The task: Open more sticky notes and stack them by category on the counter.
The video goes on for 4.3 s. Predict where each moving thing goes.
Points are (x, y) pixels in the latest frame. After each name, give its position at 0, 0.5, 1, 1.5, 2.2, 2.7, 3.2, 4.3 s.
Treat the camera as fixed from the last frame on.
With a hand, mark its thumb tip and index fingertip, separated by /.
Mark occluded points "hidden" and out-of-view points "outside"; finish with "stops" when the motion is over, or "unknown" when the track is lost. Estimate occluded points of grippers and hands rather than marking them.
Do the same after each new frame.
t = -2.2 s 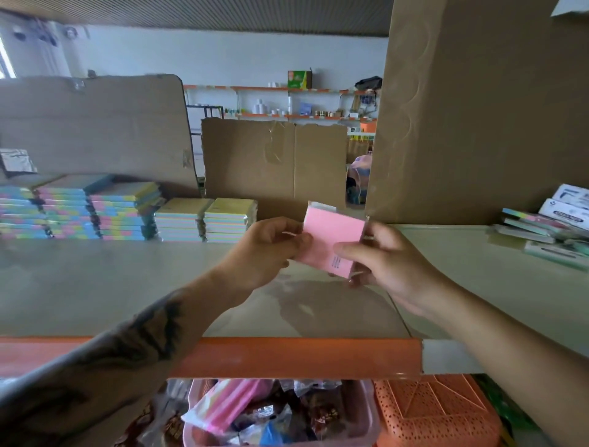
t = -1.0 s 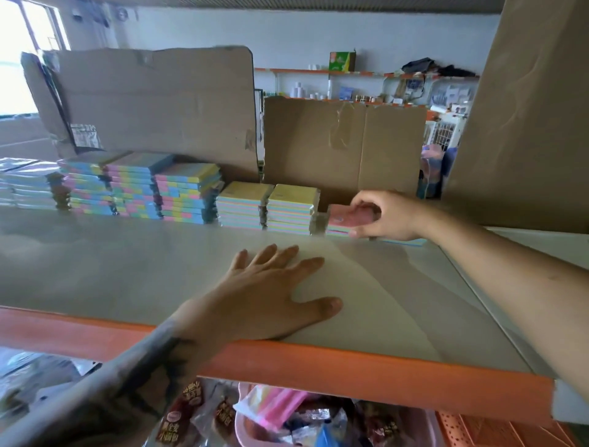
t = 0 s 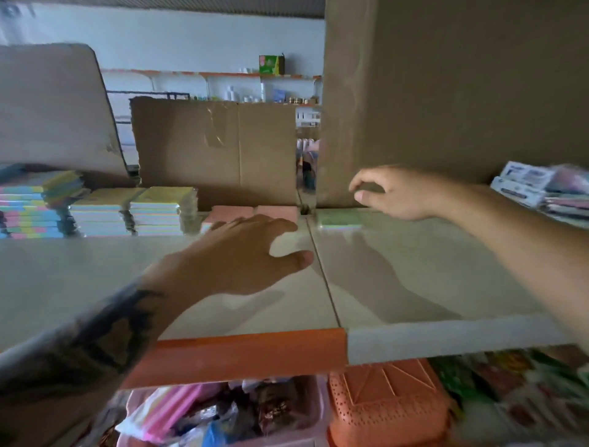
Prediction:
green sticky note pack: (503, 231) (503, 231) (522, 237) (514, 239) (407, 245) (262, 261) (219, 258) (318, 221)
green sticky note pack: hidden (585, 234) outside (562, 233) (505, 243) (330, 254) (276, 269) (297, 272)
left hand: (315, 252)/(299, 224) (535, 252)/(486, 229) (562, 248)/(527, 231) (544, 255)/(518, 240) (434, 258)/(417, 241) (270, 273)/(263, 254) (225, 259)/(222, 254) (309, 204)/(305, 218)
right hand: (355, 196)/(351, 194) (556, 214)/(543, 216) outside outside/(583, 237) (509, 213)/(516, 211) (321, 230)/(323, 228) (252, 279)/(246, 251) (316, 260)/(313, 200)

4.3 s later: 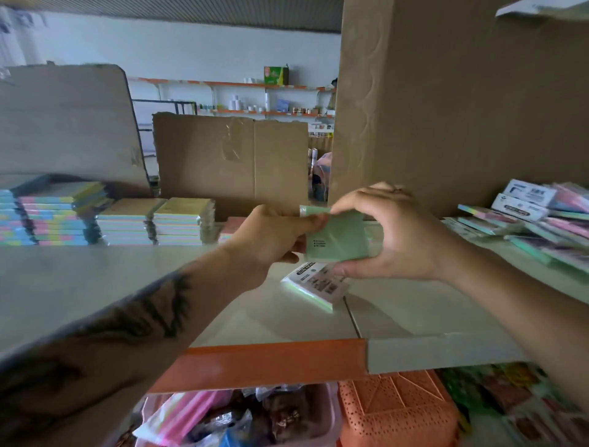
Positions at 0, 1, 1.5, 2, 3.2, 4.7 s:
green sticky note pack: (335, 236) (388, 230) (383, 229) stops
green sticky note pack: (316, 284) (326, 277) (312, 267) (297, 224) (307, 242) (348, 225)
left hand: (326, 220)/(322, 232) (339, 294)/(348, 256) (320, 289)/(321, 248) (299, 198)/(300, 225) (306, 219)/(309, 228) (337, 288)/(338, 256)
right hand: (335, 273)/(330, 216) (392, 239)/(381, 228) (358, 225)/(350, 213) (309, 221)/(309, 211) (316, 262)/(305, 206) (359, 240)/(348, 223)

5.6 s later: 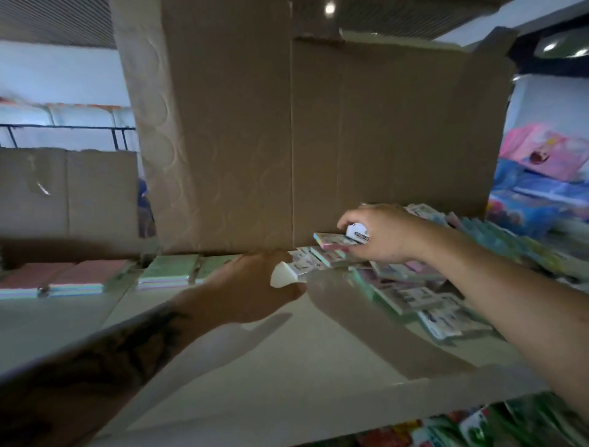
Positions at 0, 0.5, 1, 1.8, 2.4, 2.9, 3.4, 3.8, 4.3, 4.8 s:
yellow sticky note pack: (302, 265) (303, 260) (263, 266) (57, 343) (74, 276) (76, 281) (44, 284) outside outside outside
rainbow striped sticky note pack: (335, 241) (326, 250) (288, 240) (166, 325) (177, 336) (177, 336) (177, 336) (177, 336) (175, 332) (174, 328)
left hand: (306, 284)/(294, 256) (317, 277)/(294, 251) (277, 283)/(253, 246) (52, 382)/(65, 308) (35, 259)/(77, 297) (60, 272)/(61, 294) (4, 329)/(32, 304) outside outside outside
right hand: (344, 250)/(338, 229) (341, 257)/(345, 257) (315, 238)/(305, 238) (114, 359)/(129, 347) (76, 281)/(79, 243) (35, 312)/(82, 267) (13, 331)/(33, 281) outside outside outside

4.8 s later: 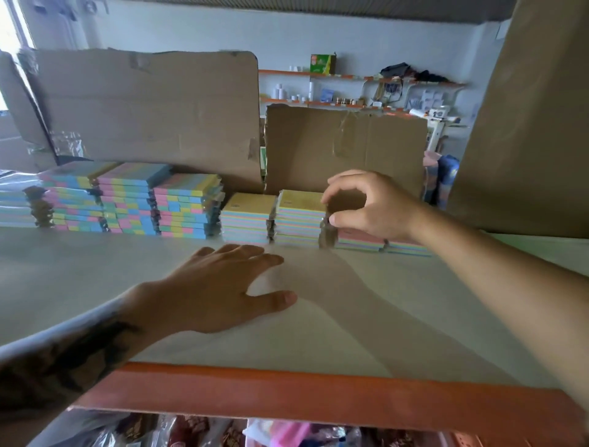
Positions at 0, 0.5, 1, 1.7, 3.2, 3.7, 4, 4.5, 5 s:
rainbow striped sticky note pack: (525, 299) (524, 295) (514, 308) (505, 258) (178, 176) (193, 179) stops
left hand: (295, 294)/(286, 254) (522, 328)/(485, 281) (498, 317)/(511, 298) (523, 300)/(493, 283) (108, 292)/(130, 250) (107, 292)/(129, 251) (105, 292)/(130, 252) (239, 295)/(248, 258) outside/(531, 316)
right hand: (331, 220)/(323, 206) (538, 306)/(528, 287) (558, 322)/(550, 314) (574, 266)/outside (145, 192)/(169, 170) (167, 195)/(180, 179) (162, 190)/(180, 176) (263, 249)/(257, 219) outside

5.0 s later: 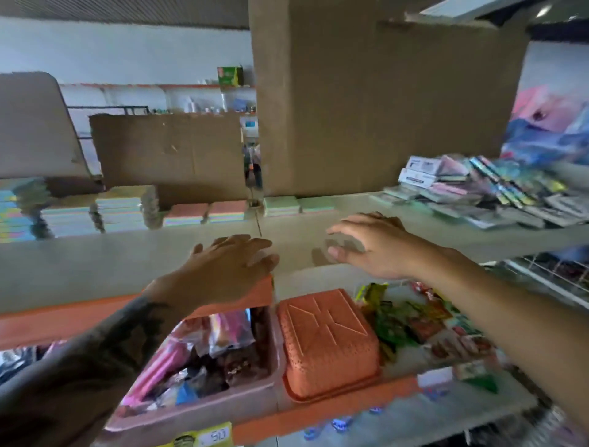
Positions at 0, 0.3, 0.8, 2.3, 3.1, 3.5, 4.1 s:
yellow sticky note pack: (385, 198) (385, 198) (385, 198) (326, 220) (171, 245) (168, 253) (162, 250)
pink sticky note pack: hidden hidden (455, 193) (398, 213) (222, 229) (217, 240) (195, 234)
left hand: (278, 255)/(272, 241) (383, 240)/(367, 231) (423, 205)/(408, 196) (348, 222)/(328, 211) (181, 251)/(150, 242) (167, 272)/(150, 234) (152, 260)/(167, 246)
right hand: (328, 246)/(326, 228) (420, 238)/(414, 228) (458, 202)/(457, 190) (391, 227)/(399, 216) (216, 245)/(224, 233) (217, 258)/(221, 246) (168, 256)/(175, 226)

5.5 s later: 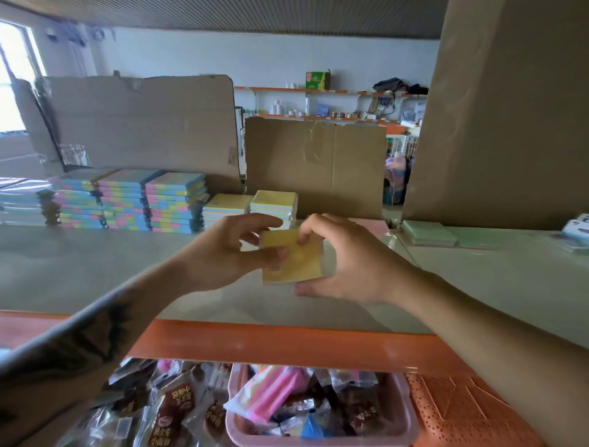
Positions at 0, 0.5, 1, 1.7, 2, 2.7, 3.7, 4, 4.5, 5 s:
yellow sticky note pack: (291, 256) (234, 205) (230, 197) (229, 196) (229, 196) (229, 196) (229, 196) (229, 196) (229, 196) hidden
pink sticky note pack: (375, 265) (375, 265) (375, 265) (375, 265) (387, 275) (384, 249) (373, 212) (369, 222) stops
left hand: (290, 256)/(288, 233) (232, 236)/(236, 191) (221, 215)/(232, 185) (288, 242)/(296, 221) (351, 271)/(368, 243) (379, 236)/(364, 249) (341, 289)/(331, 252) (340, 288)/(331, 252) (379, 274)/(363, 247) (569, 291)/(533, 264)
right hand: (294, 293)/(301, 245) (261, 269)/(271, 216) (260, 285)/(262, 254) (332, 266)/(335, 251) (394, 300)/(388, 271) (403, 249)/(409, 227) (367, 227)/(365, 207) (363, 236)/(363, 221) (393, 248)/(389, 216) outside

